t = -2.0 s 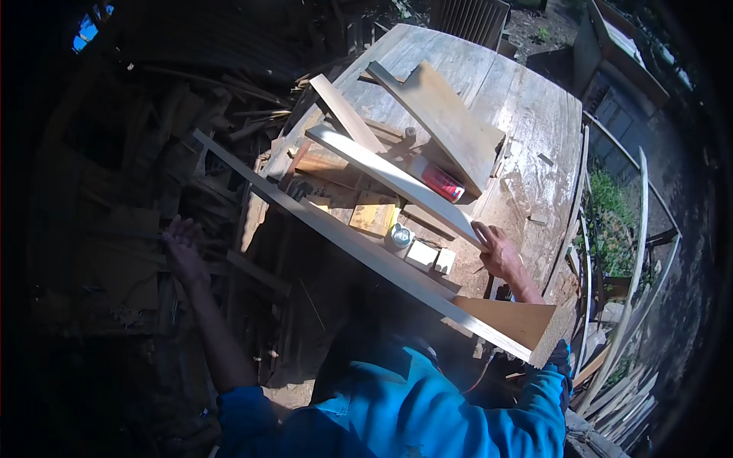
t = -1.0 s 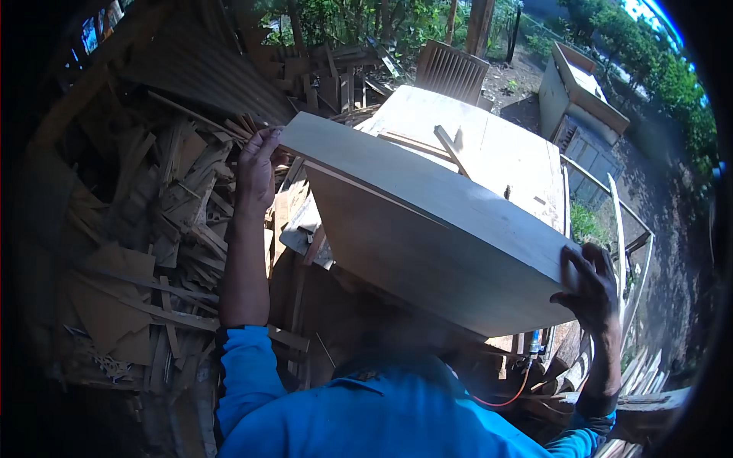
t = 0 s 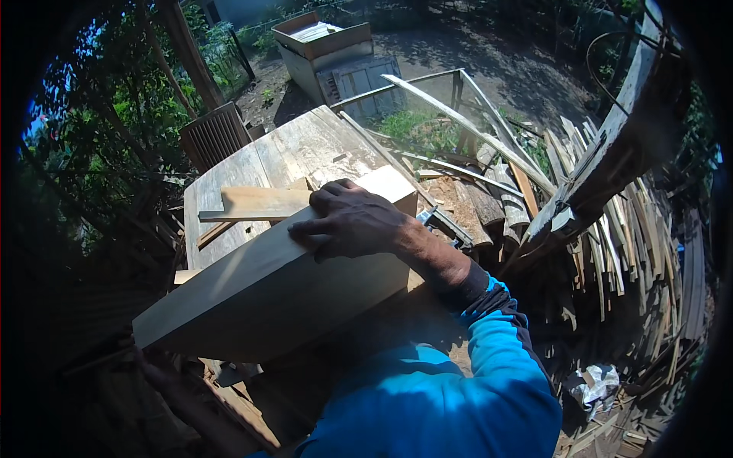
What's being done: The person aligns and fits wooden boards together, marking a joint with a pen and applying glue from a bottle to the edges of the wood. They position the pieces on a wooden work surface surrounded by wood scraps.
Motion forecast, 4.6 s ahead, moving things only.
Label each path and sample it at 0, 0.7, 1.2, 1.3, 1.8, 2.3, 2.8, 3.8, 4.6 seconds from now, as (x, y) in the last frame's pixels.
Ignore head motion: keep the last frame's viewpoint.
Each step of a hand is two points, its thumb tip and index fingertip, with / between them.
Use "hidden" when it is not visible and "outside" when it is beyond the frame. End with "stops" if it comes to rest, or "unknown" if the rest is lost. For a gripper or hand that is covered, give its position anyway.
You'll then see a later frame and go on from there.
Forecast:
large wooden panel with attached side piece: (307, 298) (307, 298) (307, 298) (307, 298) (308, 293) (316, 296) (303, 302) (303, 308) (348, 293)
pale wooden plank: (266, 254) (263, 245) (279, 238) (282, 235) (264, 241) (373, 197) (376, 198) (376, 199) (253, 261)
left hand: (135, 347)/(135, 332) (134, 339)/(129, 328) (129, 344)/(129, 330) (127, 340)/(129, 325) (118, 345)/(124, 339) (395, 215)/(357, 172) (396, 224)/(365, 173) (395, 224)/(367, 173) (394, 220)/(388, 177)
right hand: (317, 249)/(316, 236) (322, 245)/(305, 217) (402, 205)/(390, 175) (405, 205)/(392, 181) (396, 210)/(385, 190) (404, 210)/(398, 198) (386, 219)/(386, 170) (388, 225)/(388, 184) (412, 203)/(402, 189)

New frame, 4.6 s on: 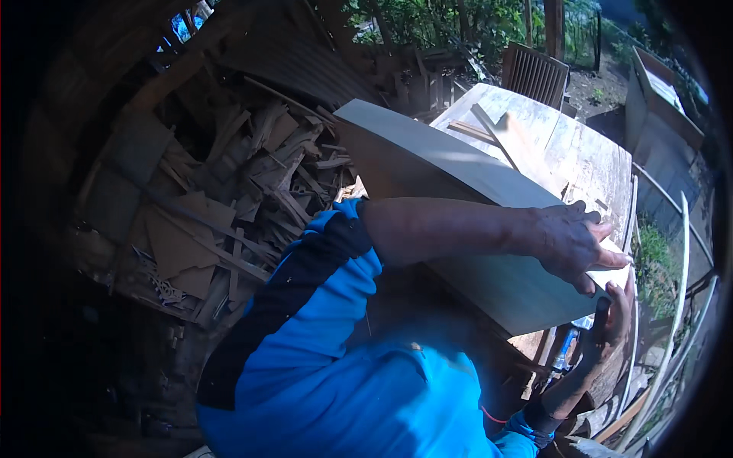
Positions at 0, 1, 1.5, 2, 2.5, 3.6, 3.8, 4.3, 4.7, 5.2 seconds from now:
large wooden panel with attached side piece: (493, 281) (496, 238) (486, 245) (485, 247) (493, 251) (474, 222) (465, 231) (460, 234) (472, 227) (451, 225)
pale wooden plank: (481, 172) (473, 147) (495, 166) (509, 194) (513, 199) (466, 160) (430, 157) (365, 78) (328, 157) (463, 111)
left hand: (583, 290)/(620, 260) (456, 179)/(463, 127) (438, 173)/(452, 127) (413, 176)/(438, 133) (410, 172)/(435, 134) (403, 154)/(402, 116) (385, 145)/(379, 129) (327, 162)/(294, 143) (320, 173)/(310, 156) (345, 144)/(343, 96)
right hand: (603, 301)/(613, 282) (653, 308)/(664, 292) (636, 329)/(649, 320) (608, 321)/(620, 306) (604, 308)/(613, 297) (605, 321)/(652, 297) (612, 326)/(653, 297) (636, 319)/(661, 300) (647, 297)/(659, 284) (607, 306)/(626, 285)

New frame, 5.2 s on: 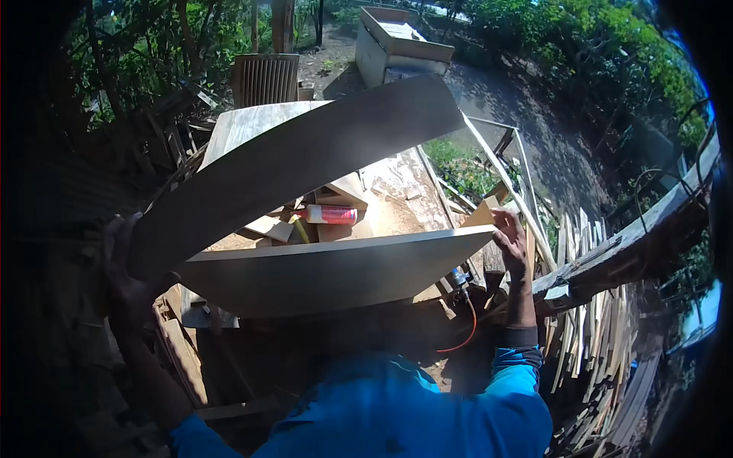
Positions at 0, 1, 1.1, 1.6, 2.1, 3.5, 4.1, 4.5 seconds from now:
large wooden panel with attached side piece: (332, 275) (411, 274) (419, 270) (418, 274) (425, 273) (351, 284) (431, 266) (489, 258)
pale wooden plank: (292, 160) (401, 222) (408, 220) (405, 220) (401, 223) (352, 230) (422, 224) (460, 222)
left hand: (180, 276)/(142, 214) (267, 269)/(265, 212) (270, 267)/(267, 210) (271, 265)/(270, 204) (244, 266)/(259, 202) (291, 266)/(308, 211) (351, 284)/(363, 215) (467, 254)/(498, 220)
right hand: (495, 232)/(495, 210) (509, 242)/(493, 217) (526, 244)/(495, 210) (502, 246)/(498, 223) (492, 242)/(501, 229) (509, 235)/(511, 226) (489, 241)/(498, 232) (483, 254)/(506, 227)

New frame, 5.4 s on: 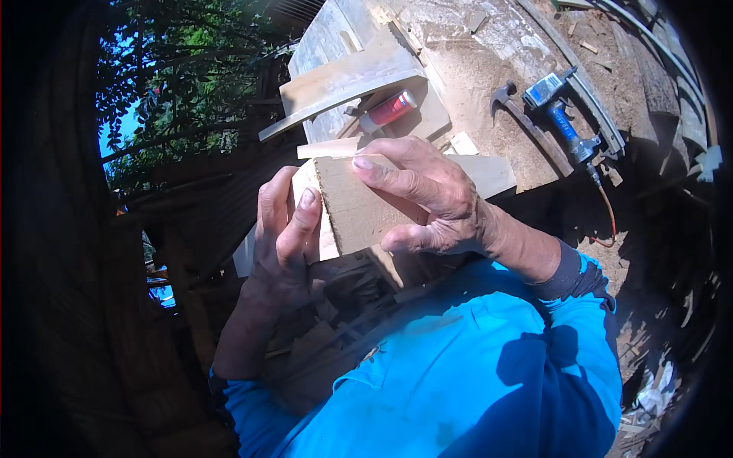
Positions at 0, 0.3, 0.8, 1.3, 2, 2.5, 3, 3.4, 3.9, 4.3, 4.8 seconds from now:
large wooden panel with attached side piece: (384, 206) (378, 203) (275, 277) (326, 223) (383, 184) (288, 274) (294, 240) (299, 234) (292, 246) (302, 232) (320, 203)
pale wooden plank: (305, 189) (319, 173) (196, 310) (215, 321) (222, 308) (219, 304) (240, 260) (241, 229) (241, 261) (240, 240) (239, 219)
black pen: hidden hidden hidden hidden hidden hidden hidden hidden (179, 282) (263, 252) (265, 239)
left hand: (348, 243)/(320, 187) (347, 243)/(319, 183) (380, 219)/(334, 173) (330, 235)/(283, 174) (272, 247)/(248, 222) (266, 251)/(240, 233) (259, 236)/(245, 218) (260, 241)/(249, 224) (257, 245)/(251, 225) (255, 231)/(242, 216) (271, 191)/(251, 182)
right hand: (383, 252)/(358, 166) (386, 243)/(362, 155) (379, 196)/(351, 193) (434, 162)/(394, 143) (410, 114)/(387, 66) (352, 132)/(336, 9) unknown

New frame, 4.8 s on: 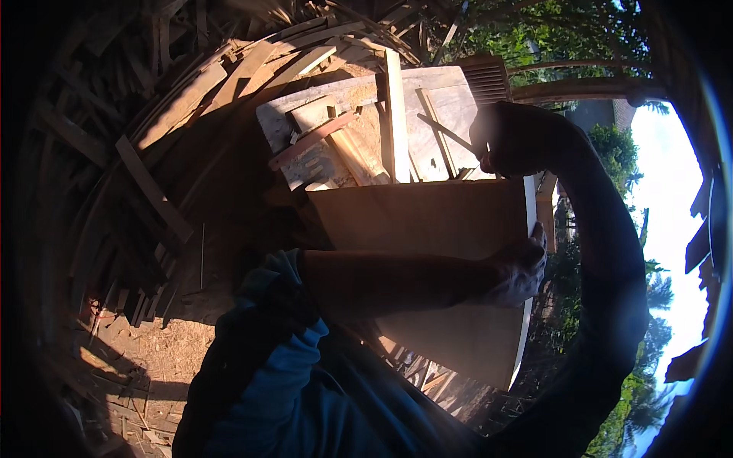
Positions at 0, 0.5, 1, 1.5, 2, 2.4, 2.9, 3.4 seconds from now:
large wooden panel with attached side piece: (435, 235) (439, 237) (431, 236) (425, 239) (454, 292) (390, 300) (413, 290) (428, 275)
pale wooden plank: (531, 223) (544, 223) (537, 218) (529, 229) (488, 242) (397, 225) (369, 222) (366, 227)
black pen: (450, 135) (457, 141) (440, 133) hidden hidden hidden (375, 227) (375, 200)
left hand: (507, 266)/(525, 249) (545, 252)/(539, 257) (535, 242)/(539, 244) (521, 286)/(535, 273) (428, 207)/(422, 177) (328, 200)/(347, 185) (358, 202)/(385, 184) (392, 183)/(400, 171)
right hand: (494, 164)/(494, 159) (497, 170)/(500, 163) (486, 160)/(488, 151) (528, 321)/(533, 290) (509, 325)/(509, 297) (390, 245)/(404, 216) (380, 223)/(382, 224) (387, 199)/(392, 187)

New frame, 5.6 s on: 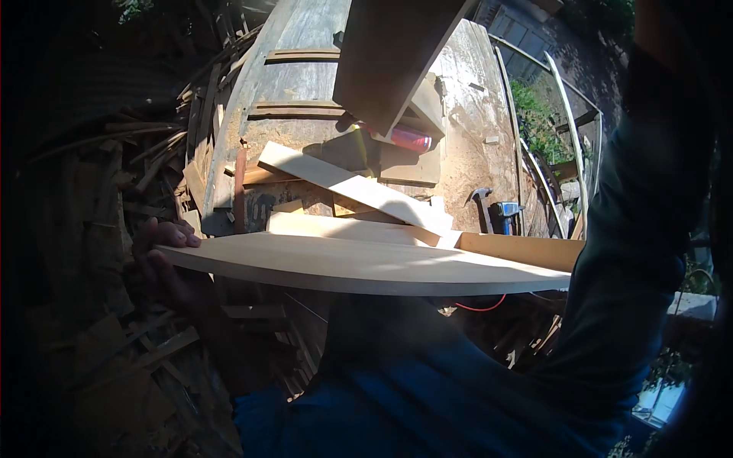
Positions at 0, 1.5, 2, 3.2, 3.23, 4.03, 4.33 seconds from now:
large wooden panel with attached side piece: (366, 263) (393, 228) (389, 228) (347, 182) (344, 182) (445, 233) (421, 270)
pale wooden plank: (395, 57) (399, 177) (413, 174) (320, 91) (312, 92) (368, 135) (406, 156)
black pen: hidden (596, 267) (580, 258) (599, 233) (607, 244) (565, 294) (562, 283)
left hand: (152, 261)/(154, 217) (142, 175)/(156, 156) (137, 175)/(152, 157) (121, 157)/(123, 137) (119, 158)/(122, 138) (115, 180)/(128, 155) (137, 184)/(142, 162)

